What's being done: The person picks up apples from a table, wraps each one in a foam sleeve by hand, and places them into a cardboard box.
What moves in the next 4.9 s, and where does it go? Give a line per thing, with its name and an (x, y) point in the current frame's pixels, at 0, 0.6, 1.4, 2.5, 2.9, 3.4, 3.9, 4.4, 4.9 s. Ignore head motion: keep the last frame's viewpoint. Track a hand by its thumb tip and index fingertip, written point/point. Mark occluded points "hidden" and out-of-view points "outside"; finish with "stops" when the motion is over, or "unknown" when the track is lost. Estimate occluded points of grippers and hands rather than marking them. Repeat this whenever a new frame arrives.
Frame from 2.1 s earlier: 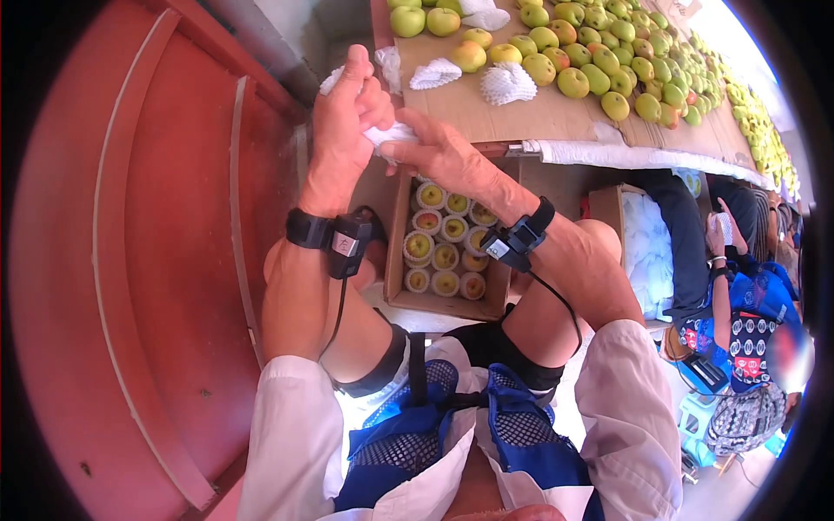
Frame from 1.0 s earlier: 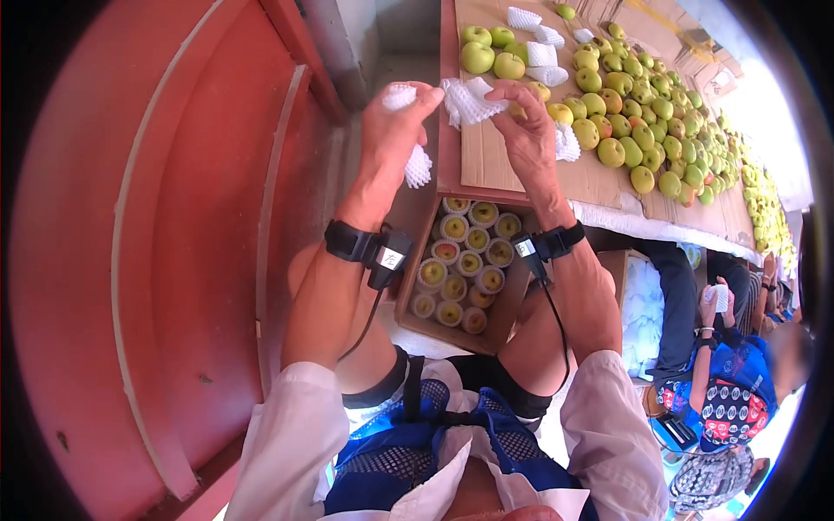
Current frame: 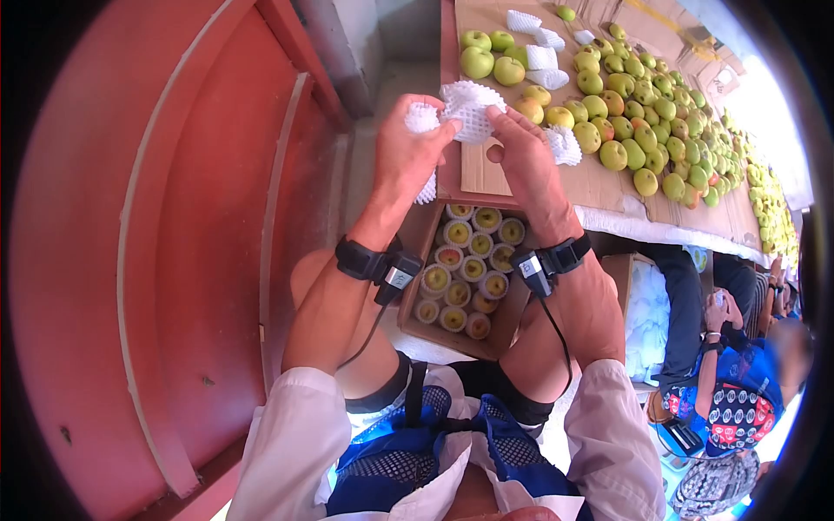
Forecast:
bundle of white foam sleeves: (422, 137) (418, 133) (423, 165) (418, 133) (434, 136) (428, 172) (426, 169) (421, 164) (413, 163)
white foam net sleeve: (472, 111) (475, 107) (472, 123) (443, 109) (460, 119) (476, 131) (468, 132) (458, 120) (457, 129)
left hand: (460, 124)/(441, 111) (454, 118)/(451, 113) (463, 132)/(463, 119) (440, 129)/(435, 116) (453, 134)/(443, 120) (455, 130)/(448, 125) (452, 125)/(445, 120) (434, 112)/(432, 110) (429, 112)/(430, 115)
right hand: (496, 109)/(479, 112) (502, 113)/(490, 106) (498, 108)/(472, 102) (462, 130)/(467, 109) (474, 131)/(466, 123) (504, 124)/(488, 117) (483, 124)/(470, 123) (480, 132)/(472, 130) (481, 132)/(467, 125)

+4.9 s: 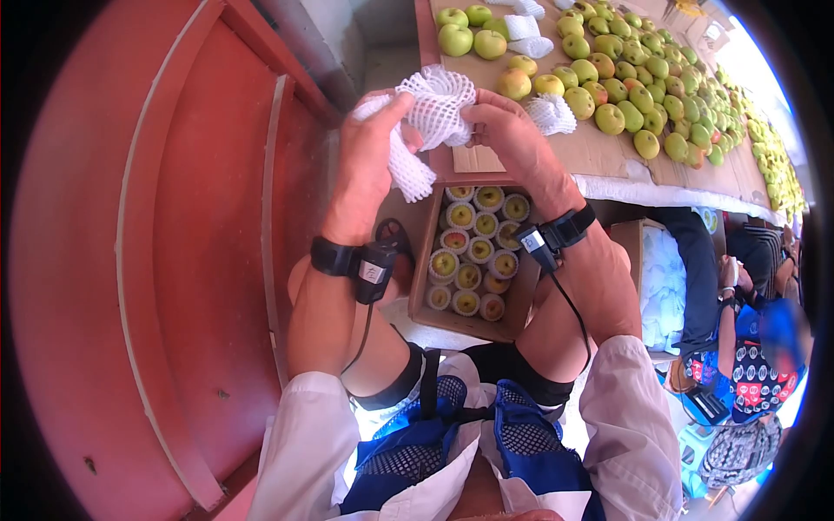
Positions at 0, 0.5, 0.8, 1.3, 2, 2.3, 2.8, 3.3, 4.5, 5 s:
bundle of white foam sleeves: (397, 148) (403, 128) (428, 126) (454, 154) (424, 129) (443, 138) (431, 163) (441, 139) (434, 155) (434, 148)
white foam net sleeve: (438, 107) (442, 112) (461, 111) (485, 105) (471, 110) (481, 122) (482, 102) (479, 106) (474, 100) (459, 129)
left hand: (407, 94)/(409, 97) (432, 115)/(424, 109) (447, 128)/(442, 117) (463, 149)/(464, 130) (454, 127)/(446, 117) (460, 139)/(457, 125) (464, 112)/(450, 108) (476, 131)/(464, 113) (458, 120)/(455, 111) (444, 101)/(454, 97)
right hand: (465, 108)/(450, 102) (459, 111)/(461, 80) (468, 111)/(464, 84) (511, 90)/(496, 88) (496, 103)/(501, 81) (483, 137)/(484, 101) (492, 106)/(491, 98) (488, 112)/(497, 105) (485, 121)/(485, 100) (460, 148)/(461, 125)

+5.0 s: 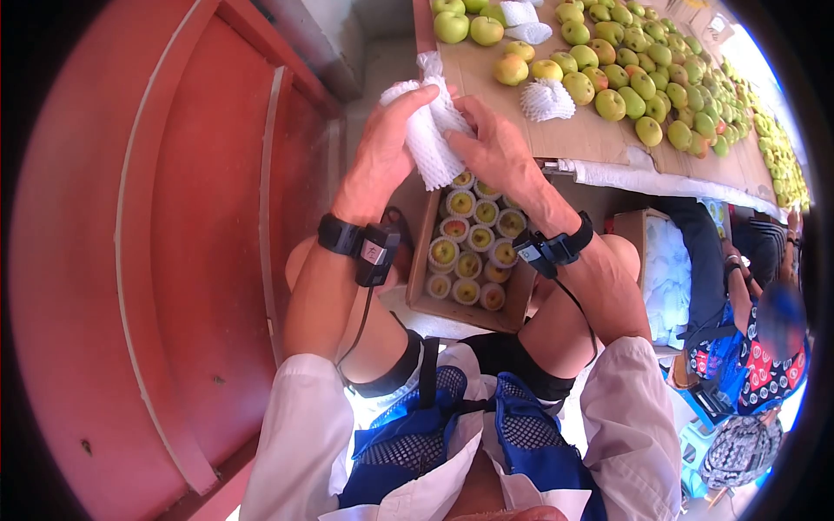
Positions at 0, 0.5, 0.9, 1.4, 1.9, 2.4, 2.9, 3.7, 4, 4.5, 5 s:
bundle of white foam sleeves: (422, 134) (436, 128) (437, 124) (432, 118) (407, 129) (402, 136) (431, 143) (431, 111) (427, 136) stops
white foam net sleeve: (547, 100) (547, 100) (547, 100) (547, 100) (538, 102) (527, 106) (491, 99) (470, 110) (486, 97) stops
left hand: (430, 87)/(443, 82) (446, 82)/(427, 68) (435, 82)/(449, 89) (460, 80)/(442, 82) (413, 63)/(405, 77) (419, 75)/(403, 90) (462, 96)/(458, 95) (451, 99)/(423, 89) (453, 93)/(436, 89) (437, 82)/(440, 85) (454, 99)/(440, 90)
right hand: (450, 135)/(452, 111) (426, 162)/(421, 150) (436, 164)/(427, 153) (420, 168)/(421, 136) (551, 83)/(555, 86) (548, 100)/(560, 119) (532, 91)/(529, 85) (507, 99)/(503, 85) (531, 85)/(521, 70) stops

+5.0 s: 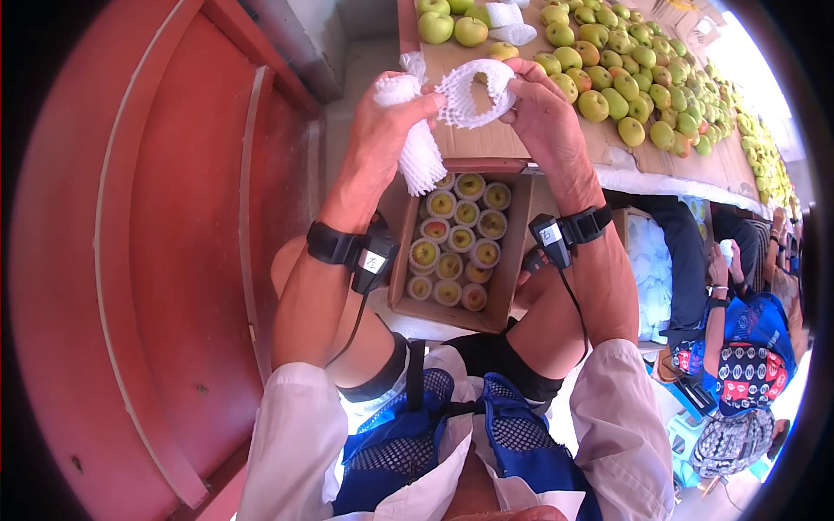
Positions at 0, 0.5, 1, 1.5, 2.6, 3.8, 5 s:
bundle of white foam sleeves: (414, 137) (406, 137) (420, 140) (407, 138) (388, 129) (427, 127) (390, 136)
white foam net sleeve: (474, 94) (450, 103) (448, 96) (450, 95) (437, 115) (497, 92) (441, 102)
left hand: (440, 97)/(426, 89) (422, 96)/(410, 89) (436, 98)/(423, 88) (420, 100)/(420, 98) (393, 87)/(402, 84) (462, 107)/(434, 90) (394, 98)/(397, 89)
right hand: (517, 81)/(503, 68) (505, 83)/(509, 68) (452, 112)/(454, 104) (496, 86)/(478, 88) (464, 120)/(455, 119) (506, 86)/(495, 88) (475, 108)/(488, 81)

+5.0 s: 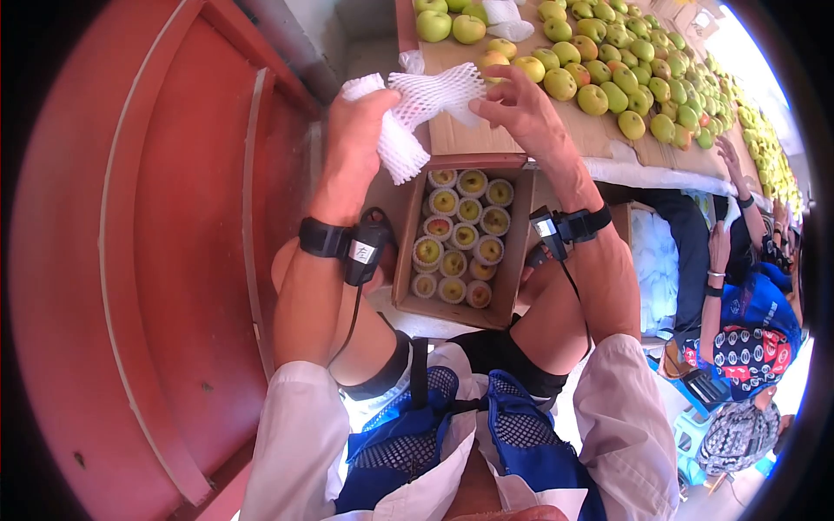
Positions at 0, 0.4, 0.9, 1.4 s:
bundle of white foam sleeves: (390, 132) (403, 138) (409, 134) (417, 132)
white foam net sleeve: (438, 95) (442, 107) (454, 95) (457, 104)
left hand: (393, 93)/(396, 85) (414, 93)/(413, 89) (433, 93)/(426, 88) (439, 93)/(408, 80)
right hand: (473, 102)/(486, 75) (457, 119)/(462, 85) (468, 92)/(456, 85) (464, 96)/(479, 92)

